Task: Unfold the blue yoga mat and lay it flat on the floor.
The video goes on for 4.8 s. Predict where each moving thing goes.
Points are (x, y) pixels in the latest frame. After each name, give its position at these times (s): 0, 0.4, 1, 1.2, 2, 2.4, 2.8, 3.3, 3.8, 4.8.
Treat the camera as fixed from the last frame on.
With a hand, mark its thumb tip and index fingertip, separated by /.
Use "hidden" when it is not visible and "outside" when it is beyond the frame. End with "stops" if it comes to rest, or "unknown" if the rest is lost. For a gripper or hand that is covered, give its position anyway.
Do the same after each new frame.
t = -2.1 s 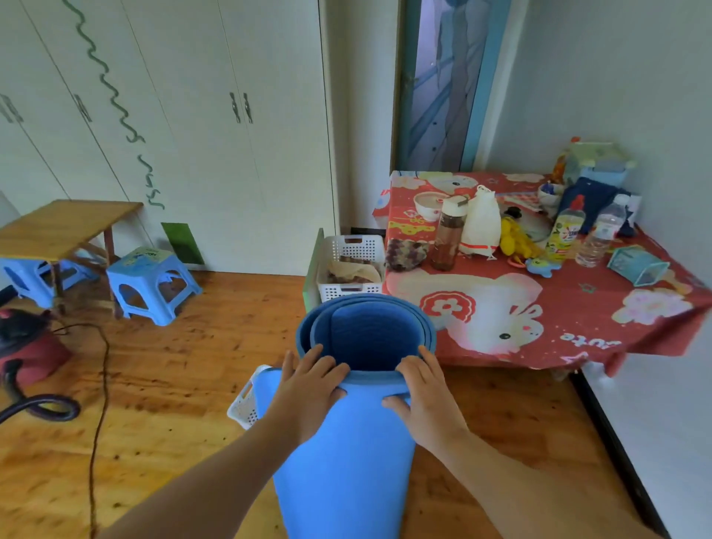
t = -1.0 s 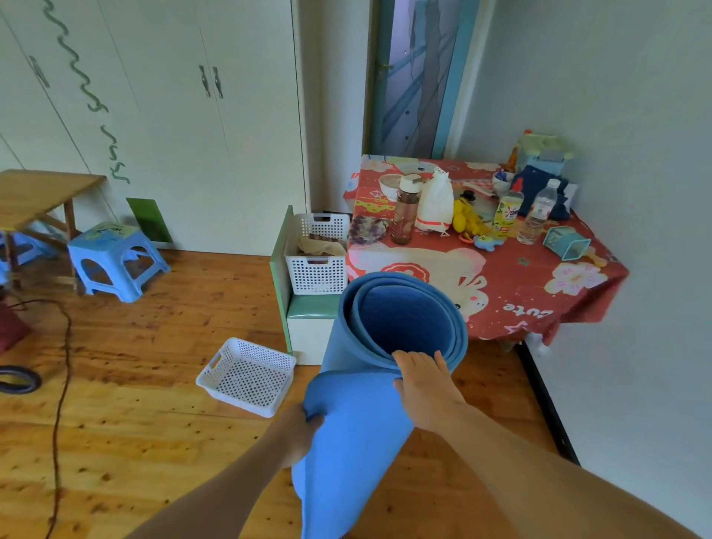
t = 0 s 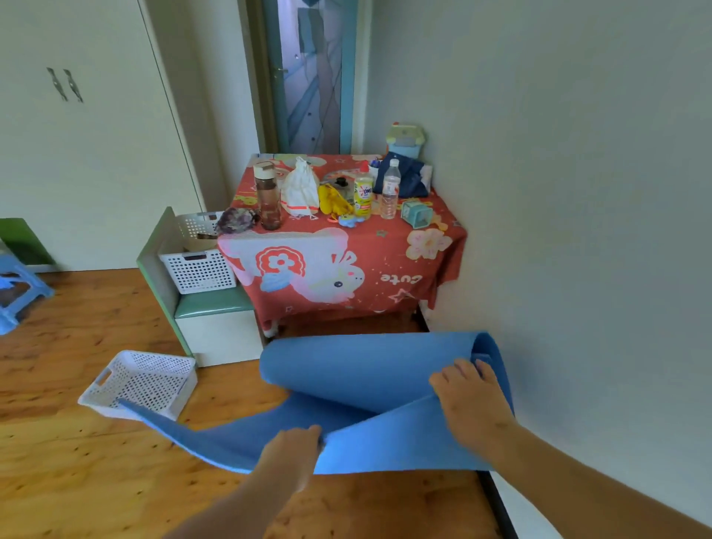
blue yoga mat: (362, 406) (339, 435) (351, 509) (365, 531) outside (391, 499) outside outside outside outside
left hand: (317, 441)/(312, 439) outside/(293, 528) outside outside outside unknown
right hand: (453, 399)/(433, 381) (448, 519)/(434, 518) outside outside outside outside outside unknown

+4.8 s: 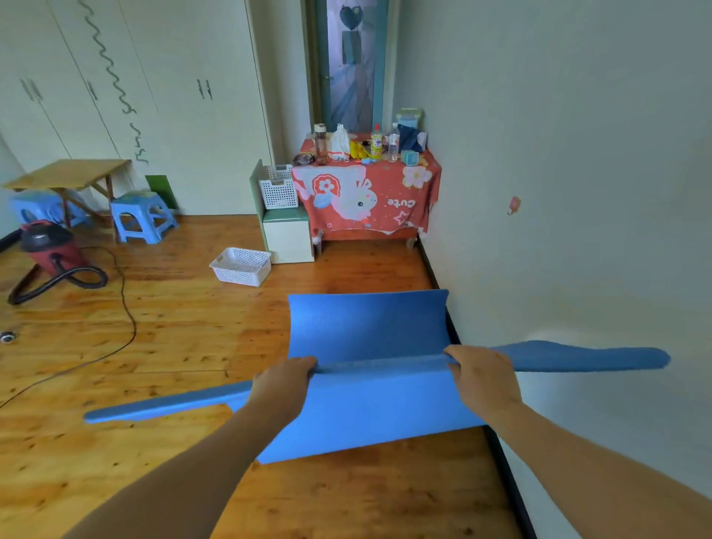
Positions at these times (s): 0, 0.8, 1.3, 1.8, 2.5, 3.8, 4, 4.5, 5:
blue yoga mat: (370, 372) (381, 429) (370, 453) stops
left hand: (306, 365)/(315, 362) outside outside outside outside unknown
right hand: (454, 366)/(449, 365) outside outside outside outside unknown

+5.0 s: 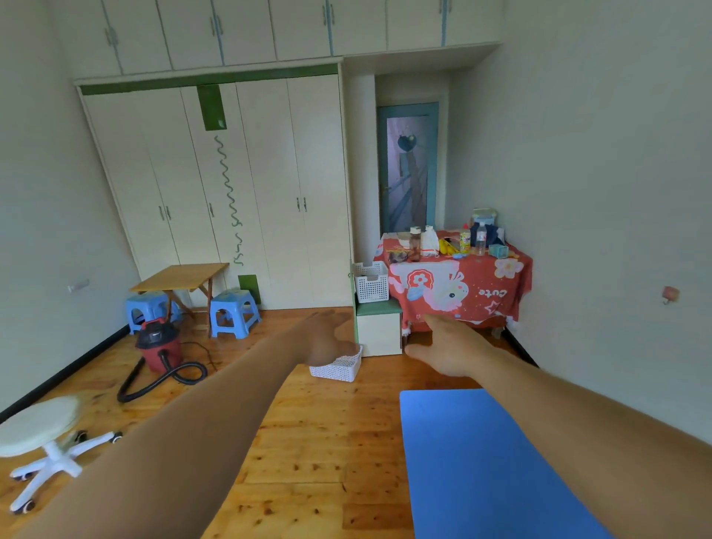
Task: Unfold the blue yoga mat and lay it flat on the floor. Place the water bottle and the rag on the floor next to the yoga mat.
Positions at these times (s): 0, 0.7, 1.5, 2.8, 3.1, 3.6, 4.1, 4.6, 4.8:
brown water bottle with cream lid: (415, 243) (415, 243) (415, 243) (414, 241) (414, 242) (408, 233) (393, 227) (392, 244) (389, 255)
argyle patterned rag: (398, 257) (398, 257) (398, 257) (398, 256) (398, 256) (393, 241) (375, 227) (368, 248) (363, 259)
left hand: (361, 344)/(353, 308) (359, 243)/(361, 236) (379, 221)/(381, 218) (402, 262)/(403, 257) (396, 261)/(401, 256) (394, 244)/(396, 240) (374, 233)/(379, 226) (368, 254)/(373, 247) (362, 265)/(368, 257)
right hand: (404, 346)/(417, 312) (384, 240)/(392, 236) (396, 217)/(406, 212) (409, 235)/(416, 226) (409, 235)/(416, 227) (403, 226)/(409, 217) (387, 218)/(396, 208) (384, 234)/(393, 221) (380, 245)/(389, 231)

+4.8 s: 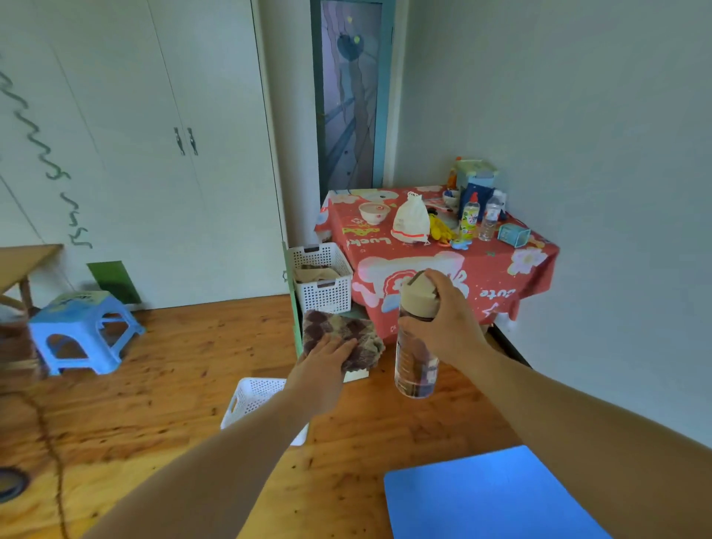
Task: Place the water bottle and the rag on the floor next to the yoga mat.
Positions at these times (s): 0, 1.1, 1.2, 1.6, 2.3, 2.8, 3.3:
brown water bottle with cream lid: (417, 337) outside outside outside outside outside outside
argyle patterned rag: (343, 339) outside outside outside outside outside outside
left hand: (343, 362)/(354, 330) outside outside outside outside outside outside
right hand: (399, 318)/(420, 273) outside outside outside outside outside outside

